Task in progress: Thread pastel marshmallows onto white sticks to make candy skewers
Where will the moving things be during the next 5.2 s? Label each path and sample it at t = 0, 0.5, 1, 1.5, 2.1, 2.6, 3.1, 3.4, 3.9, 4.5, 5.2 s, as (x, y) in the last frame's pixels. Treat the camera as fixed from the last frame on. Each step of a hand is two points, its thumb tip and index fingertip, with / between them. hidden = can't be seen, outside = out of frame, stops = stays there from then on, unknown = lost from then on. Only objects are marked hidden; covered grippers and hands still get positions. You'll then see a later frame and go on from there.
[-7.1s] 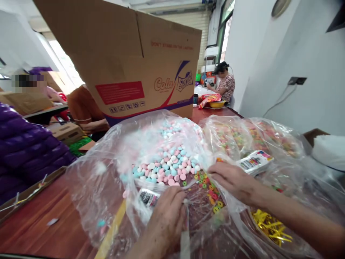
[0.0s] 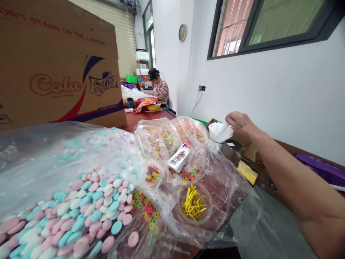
bundle of white sticks: (222, 129) (225, 126) (227, 119) (180, 175) (154, 212) (155, 240) outside outside outside outside outside
right hand: (228, 120)/(225, 122) (236, 114)/(232, 116) (240, 113)/(235, 114) (194, 209)/(183, 199) (203, 139)/(200, 141) (159, 153)/(158, 155) (134, 192)/(136, 196) (139, 195)/(135, 201) (121, 236)/(109, 234) outside/(137, 227) (127, 249)/(128, 258)

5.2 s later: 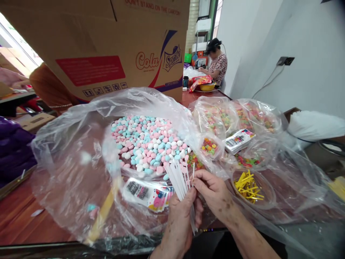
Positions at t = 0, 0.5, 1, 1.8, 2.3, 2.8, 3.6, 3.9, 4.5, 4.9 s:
bundle of white sticks: (182, 189) (171, 194) (155, 199) (158, 197) (163, 192) (163, 192) (158, 194) stops
pair of pink marshmallows: hidden (188, 183) (189, 185) (184, 173) (183, 169) (182, 170) (179, 174) (178, 175) (174, 184) (171, 190)
left hand: (193, 185)/(201, 204) (183, 186)/(186, 205) (169, 192)/(169, 207) (171, 193)/(171, 210) (173, 194)/(172, 206) (173, 194)/(173, 203) (171, 196)/(170, 205) (172, 196)/(170, 209) (172, 194)/(171, 201) (171, 193)/(170, 205)
right hand: (192, 178)/(191, 184) (196, 175)/(192, 177) (189, 181)/(189, 185) (185, 173)/(183, 170) (181, 169)/(182, 167) (181, 172)/(180, 167) (183, 174)/(177, 169) (183, 176)/(176, 171) (179, 187)/(169, 182) (199, 167)/(194, 166)

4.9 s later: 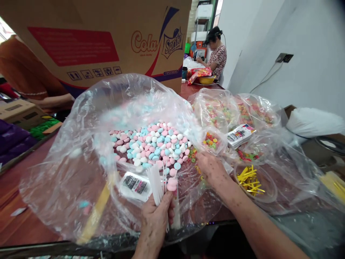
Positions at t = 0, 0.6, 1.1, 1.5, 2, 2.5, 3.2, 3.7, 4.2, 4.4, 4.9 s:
bundle of white sticks: (157, 191) (159, 188) (159, 188) (162, 187) (167, 187) (160, 187) (150, 193) (150, 188) (162, 170) stops
pair of pink marshmallows: (172, 185) (173, 184) (173, 184) (176, 184) (178, 186) (171, 188) (166, 187) (166, 183) (172, 171) stops
red gummy ring: hidden hidden hidden (192, 167) (186, 168) (173, 182) (168, 178) (169, 174) (176, 164) stops
left hand: (173, 188)/(170, 201) (173, 189)/(171, 199) (174, 189)/(171, 199) (175, 189)/(174, 199) (177, 190)/(177, 198) (174, 188)/(172, 201) (167, 189)/(168, 202) (168, 184)/(167, 198) (173, 174)/(174, 179) stops
right hand: (200, 162)/(195, 161) (202, 166)/(197, 167) (196, 172)/(192, 174) (193, 169)/(189, 169) (187, 170)/(185, 166) (180, 187)/(167, 181) (179, 163)/(181, 166) (180, 172)/(174, 169) (182, 152)/(181, 150) (182, 155)/(180, 151) (182, 156)/(181, 150)

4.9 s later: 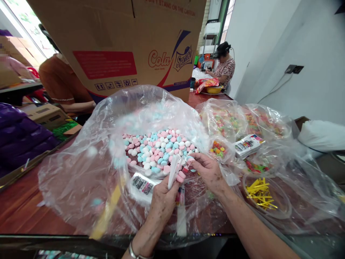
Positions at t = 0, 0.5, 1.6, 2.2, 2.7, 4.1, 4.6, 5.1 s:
bundle of white sticks: (173, 176) (173, 176) (173, 176) (166, 177) (162, 176) (166, 177) (174, 178) (176, 177)
pair of pink marshmallows: (181, 177) (180, 176) (180, 177) (175, 177) (174, 175) (176, 176) (182, 179) (182, 179)
red gummy ring: (185, 170) (185, 171) (184, 171) (178, 172) (176, 170) (180, 171) (186, 174) (186, 174)
pink and blue marshmallow pair: (190, 160) (192, 159) (188, 163) (179, 169) (178, 165) (183, 165) (190, 169) (189, 169)
left hand: (182, 179)/(182, 182) (181, 179)/(182, 183) (180, 180)/(181, 178) (177, 179)/(178, 183) (174, 177)/(176, 185) (178, 177)/(179, 182) (181, 182)/(181, 191) (182, 182)/(182, 191)
right hand: (191, 161)/(189, 156) (192, 159)/(193, 158) (192, 164)/(188, 159) (183, 173)/(175, 168) (202, 169)/(199, 171) (203, 173)/(199, 176) (198, 164)/(195, 161) (197, 166)/(193, 160)

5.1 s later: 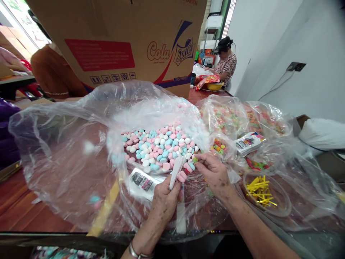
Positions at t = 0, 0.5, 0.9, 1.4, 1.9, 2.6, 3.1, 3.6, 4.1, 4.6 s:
bundle of white sticks: (175, 175) (169, 174) (157, 173) (161, 173) (161, 173) (162, 173) (169, 174) stops
pair of pink marshmallows: (182, 176) (176, 176) (171, 172) (174, 174) (174, 174) (175, 174) (180, 175) stops
red gummy ring: (185, 171) (180, 172) (173, 166) (178, 168) (177, 169) (179, 169) (183, 170) stops
pink and blue marshmallow pair: (189, 167) (182, 168) (175, 161) (180, 163) (181, 162) (182, 163) (187, 165) stops
green gummy ring: (195, 160) (184, 164) (176, 155) (183, 157) (183, 156) (184, 157) (190, 160) (191, 162) (190, 161) (188, 161)
blue and pink marshmallow pair: hidden hidden hidden hidden (193, 177) (191, 172) (199, 157) (197, 156) (193, 157) (190, 157)
left hand: (181, 179)/(181, 189) (178, 179)/(178, 179) (171, 175)/(171, 184) (174, 176)/(174, 184) (174, 176)/(174, 189) (175, 177)/(176, 187) (179, 180)/(179, 183) (179, 182)/(179, 189) (180, 180)/(180, 187) (179, 178)/(180, 179)
right hand: (197, 163)/(193, 157) (191, 169)/(181, 164) (193, 160)/(191, 161) (194, 166)/(189, 163) (194, 174)/(189, 174) (193, 174)/(187, 171) (198, 157)/(197, 153) (198, 154)/(197, 152) (195, 156)/(192, 151) (193, 160)/(187, 152)

